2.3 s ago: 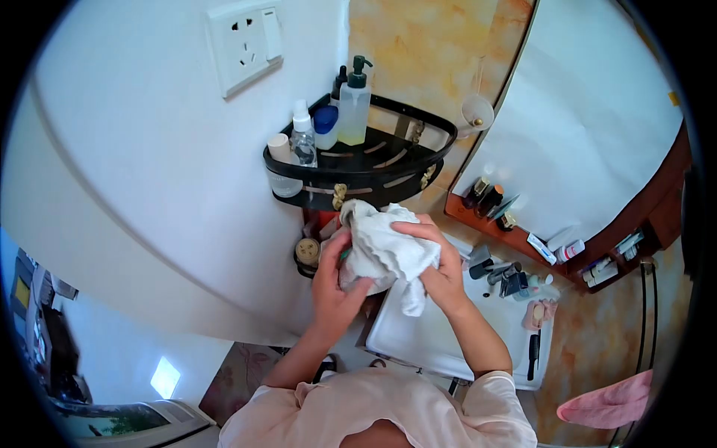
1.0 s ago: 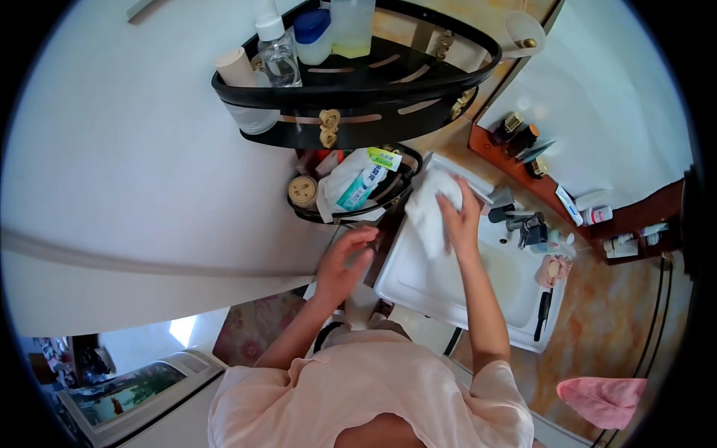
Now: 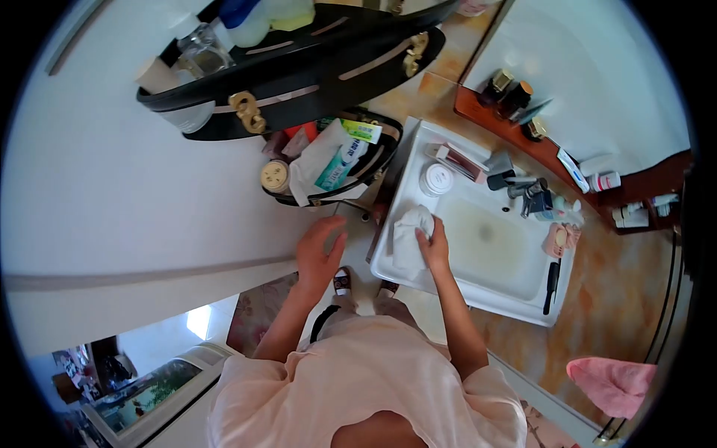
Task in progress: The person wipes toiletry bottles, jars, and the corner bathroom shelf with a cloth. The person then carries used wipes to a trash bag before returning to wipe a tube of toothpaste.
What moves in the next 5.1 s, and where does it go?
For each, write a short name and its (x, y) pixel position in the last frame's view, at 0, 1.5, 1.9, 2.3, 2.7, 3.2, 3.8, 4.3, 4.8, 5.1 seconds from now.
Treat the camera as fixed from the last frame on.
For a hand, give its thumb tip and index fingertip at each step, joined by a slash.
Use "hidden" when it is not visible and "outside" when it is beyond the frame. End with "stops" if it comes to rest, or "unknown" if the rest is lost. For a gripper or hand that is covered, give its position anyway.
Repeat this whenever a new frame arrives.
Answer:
large white wipe: (319, 160) (324, 157) (365, 134) (403, 129) (394, 137) (403, 168) (414, 247) (401, 285) (381, 316) (348, 318)
small stained white wipe: hidden (319, 177) (319, 177) (319, 177) (319, 177) (344, 216) (333, 249) (331, 291) (316, 331) (279, 333)
left hand: (342, 234)/(342, 222) (294, 217)/(292, 211) (301, 214)/(300, 206) (341, 233)/(339, 225) (353, 221)/(336, 196) (342, 240)/(340, 235) (327, 276)/(325, 273) (319, 298)/(318, 286) (302, 340)/(300, 329) (266, 346)/(262, 336)
right hand: (420, 234)/(430, 218) (333, 150)/(331, 135) (387, 117)/(383, 107) (435, 118)/(424, 108) (423, 130)/(412, 121) (441, 163)/(430, 151) (442, 243)/(436, 234) (411, 272)/(408, 264) (401, 300)/(403, 297) (366, 311)/(365, 305)

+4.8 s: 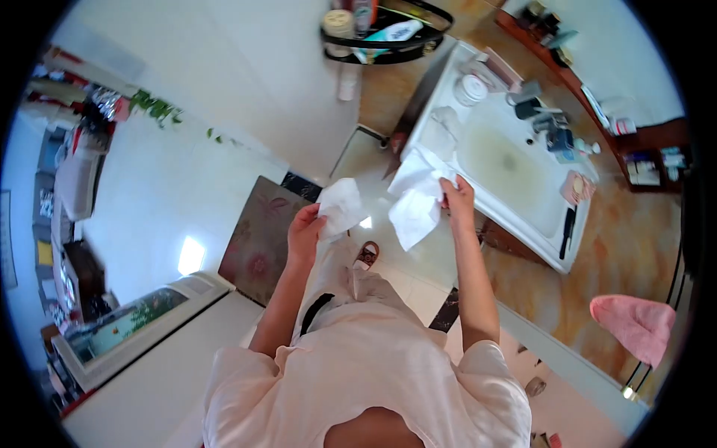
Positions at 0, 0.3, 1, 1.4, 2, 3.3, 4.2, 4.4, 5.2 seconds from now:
large white wipe: (417, 197) (382, 195) (159, 214) (121, 193) (70, 218) (57, 290) (73, 301) stops
small stained white wipe: (342, 206) (297, 207) (122, 249) (96, 254) (78, 259) (61, 294) (87, 312) (90, 312) (85, 315)
left hand: (323, 218)/(322, 205) (276, 226)/(273, 214) (121, 267)/(118, 262) (98, 267)/(97, 266) (80, 268)/(81, 270) (61, 299)/(61, 298) (87, 312)/(87, 314) (90, 312)/(91, 314) (83, 312)/(83, 312)
right hand: (441, 179)/(442, 178) (402, 186)/(402, 180) (160, 191)/(164, 190) (117, 175)/(120, 174) (65, 205)/(67, 203) (53, 285)/(54, 284) (69, 295)/(69, 295) stops

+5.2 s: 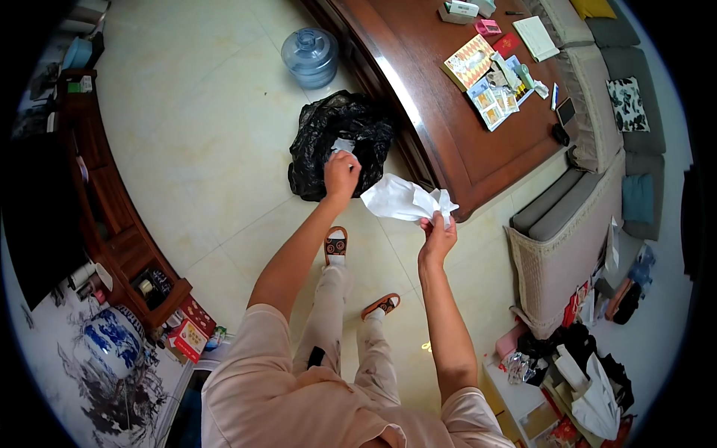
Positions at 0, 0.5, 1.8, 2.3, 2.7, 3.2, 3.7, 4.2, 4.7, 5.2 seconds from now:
large white wipe: (406, 199) (413, 202) (419, 203) (364, 170) (356, 162) (338, 165) (346, 190) (447, 427) outside outside
left hand: (357, 165)/(355, 167) (373, 190)/(374, 188) (336, 177)/(333, 176) (356, 167)/(357, 160) (337, 160)/(338, 153) (327, 160)/(333, 167) (351, 198)/(347, 197) (441, 431)/(440, 424) outside outside
right hand: (438, 212)/(437, 211) (414, 229)/(420, 225) (430, 215)/(429, 215) (375, 206)/(383, 189) (381, 179)/(384, 179) (404, 224)/(399, 225) (404, 303)/(402, 300) (448, 433)/(448, 426) outside outside

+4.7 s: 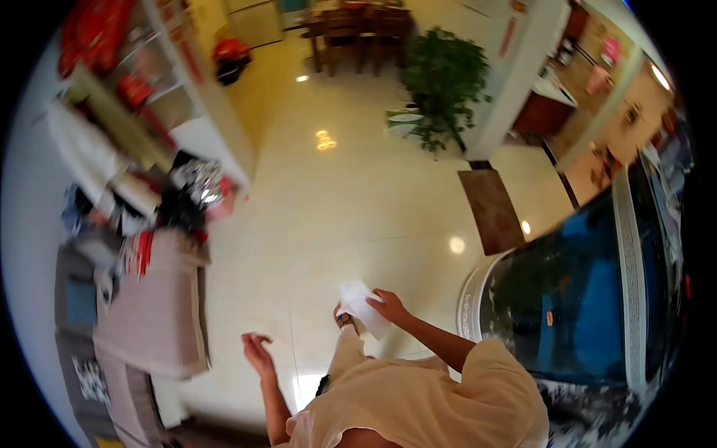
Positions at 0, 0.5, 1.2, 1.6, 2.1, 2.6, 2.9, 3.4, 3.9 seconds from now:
large white wipe: (362, 306) (478, 253) (524, 135) (549, 109) (556, 100) (549, 94) (543, 82) (541, 69) (535, 57)
left hand: (250, 333)/(257, 339) (384, 182)/(379, 177) (527, 136)/(528, 129) (546, 106)/(550, 106) (560, 97)/(556, 99) (551, 89)/(548, 91) (546, 80)/(542, 80) (542, 67)/(539, 65) (536, 56)/(534, 54)
right hand: (367, 300)/(372, 296) (484, 249)/(483, 254) (531, 133)/(529, 132) (563, 128)/(561, 129) (576, 114)/(574, 115) (562, 89)/(560, 89) (552, 79)/(549, 75) (542, 65)/(542, 65) (542, 54)/(537, 50)

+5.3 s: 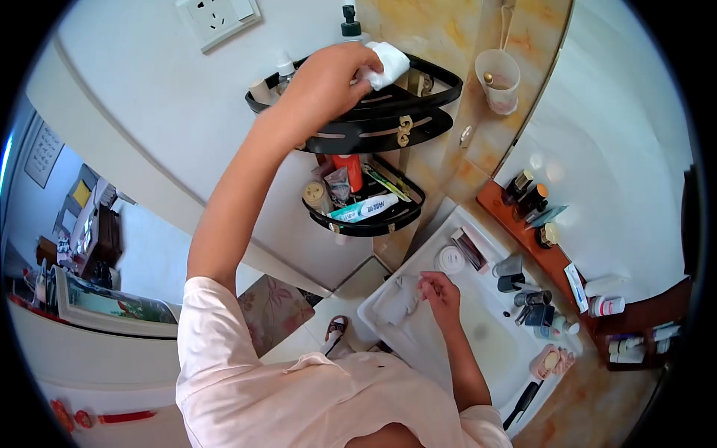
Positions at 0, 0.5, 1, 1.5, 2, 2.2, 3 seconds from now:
large white wipe: (384, 64) (376, 80) (376, 80) (376, 80) hidden hidden hidden
teal and white toothpaste tube: (364, 208) (364, 208) (354, 212) (395, 215) (358, 281) (355, 282) (385, 313)
left hand: (364, 85)/(374, 70) (326, 206)/(326, 199) (332, 227)/(333, 222) (352, 252)/(354, 242) (352, 280)/(354, 281) (350, 283)/(351, 285) (387, 301)/(390, 299)
right hand: (425, 284)/(423, 276) (419, 273)/(418, 266) (373, 202)/(369, 195) (388, 228)/(393, 228) (404, 298)/(413, 286) (404, 298)/(416, 283) (400, 286)/(408, 282)

